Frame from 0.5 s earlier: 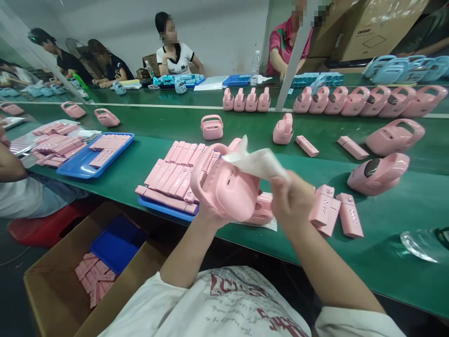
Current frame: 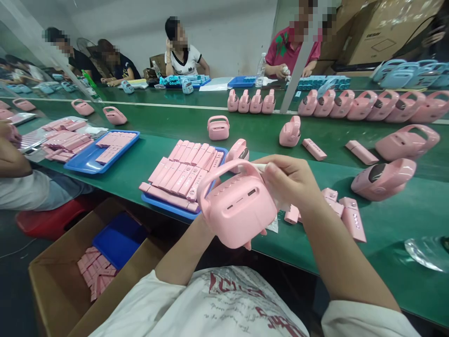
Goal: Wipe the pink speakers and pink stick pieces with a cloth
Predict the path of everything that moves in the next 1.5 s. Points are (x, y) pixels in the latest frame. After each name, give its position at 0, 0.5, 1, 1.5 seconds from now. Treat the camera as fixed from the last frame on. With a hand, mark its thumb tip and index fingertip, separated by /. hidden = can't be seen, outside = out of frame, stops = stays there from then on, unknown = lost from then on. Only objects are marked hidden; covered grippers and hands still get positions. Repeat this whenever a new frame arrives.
pink speaker with handle: (239, 206) (258, 191) (234, 158) (195, 120)
white wiping cloth: (270, 180) (303, 163) (282, 158) (317, 184)
left hand: (227, 173)/(261, 185) (211, 166)/(225, 161) (220, 134)/(223, 133) (193, 108)/(196, 108)
right hand: (262, 163)/(260, 176) (271, 167)/(282, 173) (260, 156)/(271, 162) (309, 168)/(310, 179)

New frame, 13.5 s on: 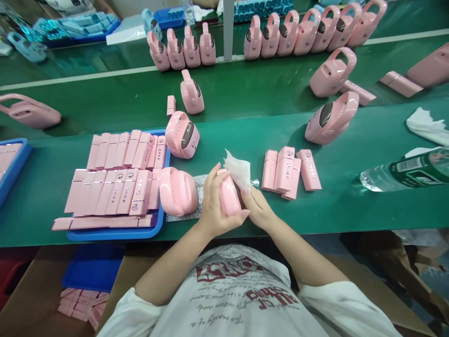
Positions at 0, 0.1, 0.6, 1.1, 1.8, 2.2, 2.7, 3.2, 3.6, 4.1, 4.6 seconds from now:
pink speaker with handle: (229, 195) (227, 196) (225, 207) (221, 212) (233, 205) (233, 191) (232, 175) (224, 218) (220, 218) (242, 215) (239, 205)
white wiping cloth: (238, 171) (235, 172) (254, 179) hidden hidden (278, 180) (241, 212) (256, 186) (260, 203) (281, 184) hidden
left hand: (247, 215)/(229, 174) (248, 217)/(228, 174) (209, 227)/(207, 177) unknown
right hand: (243, 196)/(228, 175) (242, 196)/(227, 175) (263, 185)/(244, 180) (250, 231)/(225, 216) (253, 184)/(230, 185) (265, 213)/(271, 177) (223, 227)/(223, 223) (266, 193)/(232, 187) (263, 205)/(232, 196) (269, 203)/(255, 182) (271, 194)/(248, 182)

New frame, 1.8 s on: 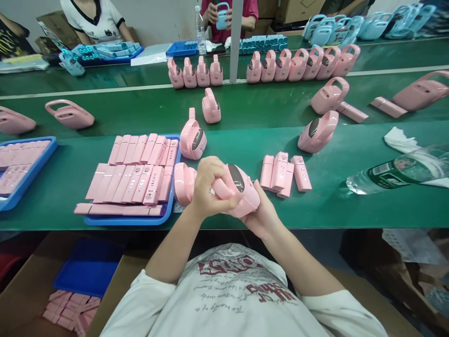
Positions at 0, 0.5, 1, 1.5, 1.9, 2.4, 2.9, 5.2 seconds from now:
pink speaker with handle: (236, 191) (236, 175) (235, 167) (229, 196) (225, 197) (242, 197) (241, 186) (242, 230)
white wiping cloth: hidden (271, 168) (242, 202) (254, 170) (257, 185) (273, 171) hidden hidden
left hand: (246, 196)/(227, 184) (217, 153)/(208, 172) (201, 144)/(207, 159) (205, 160)/(210, 177) (201, 162)/(202, 173) (227, 172)/(230, 180) (216, 165)/(219, 177) (220, 204)/(236, 179)
right hand: (252, 176)/(233, 178) (261, 194)/(266, 166) (226, 214)/(226, 212) (261, 173)/(235, 173) (259, 185)/(236, 181) (264, 184)/(254, 172) (266, 180)/(248, 172) unknown

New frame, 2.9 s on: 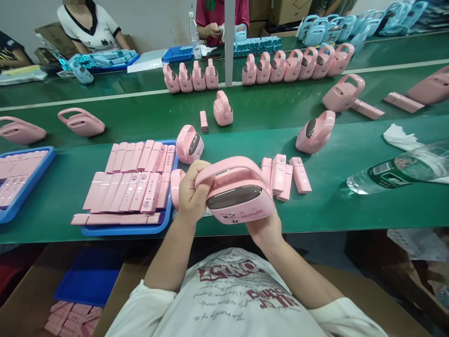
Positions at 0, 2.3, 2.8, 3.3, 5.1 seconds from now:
pink speaker with handle: (237, 193) (237, 243) (237, 236) (235, 242) (250, 264)
white wiping cloth: hidden hidden (258, 198) hidden (277, 204)
left hand: (210, 173)/(214, 184) (214, 216)/(230, 188) (229, 220)/(237, 191) (212, 220)/(225, 186) (218, 231)/(238, 195)

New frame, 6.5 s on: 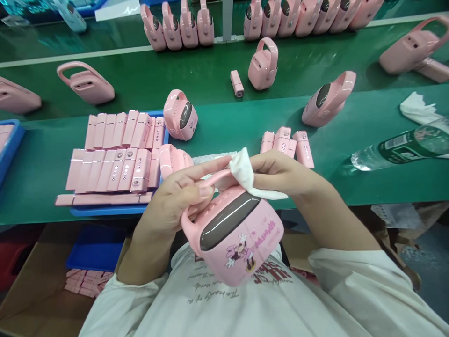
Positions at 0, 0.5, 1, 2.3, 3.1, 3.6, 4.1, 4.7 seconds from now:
pink speaker with handle: (235, 229) (227, 222) (232, 239) (236, 232) (232, 201) (232, 150) (222, 145) hidden
white wiping cloth: (246, 172) (251, 172) (257, 172) hidden (264, 156) (284, 127) (278, 135) (276, 158)
left hand: (217, 188)/(229, 159) (209, 214)/(214, 144) (202, 213)/(216, 148) (207, 201)/(217, 141) (196, 175)/(203, 130) (183, 127)/(196, 127) (185, 140)/(184, 140) unknown

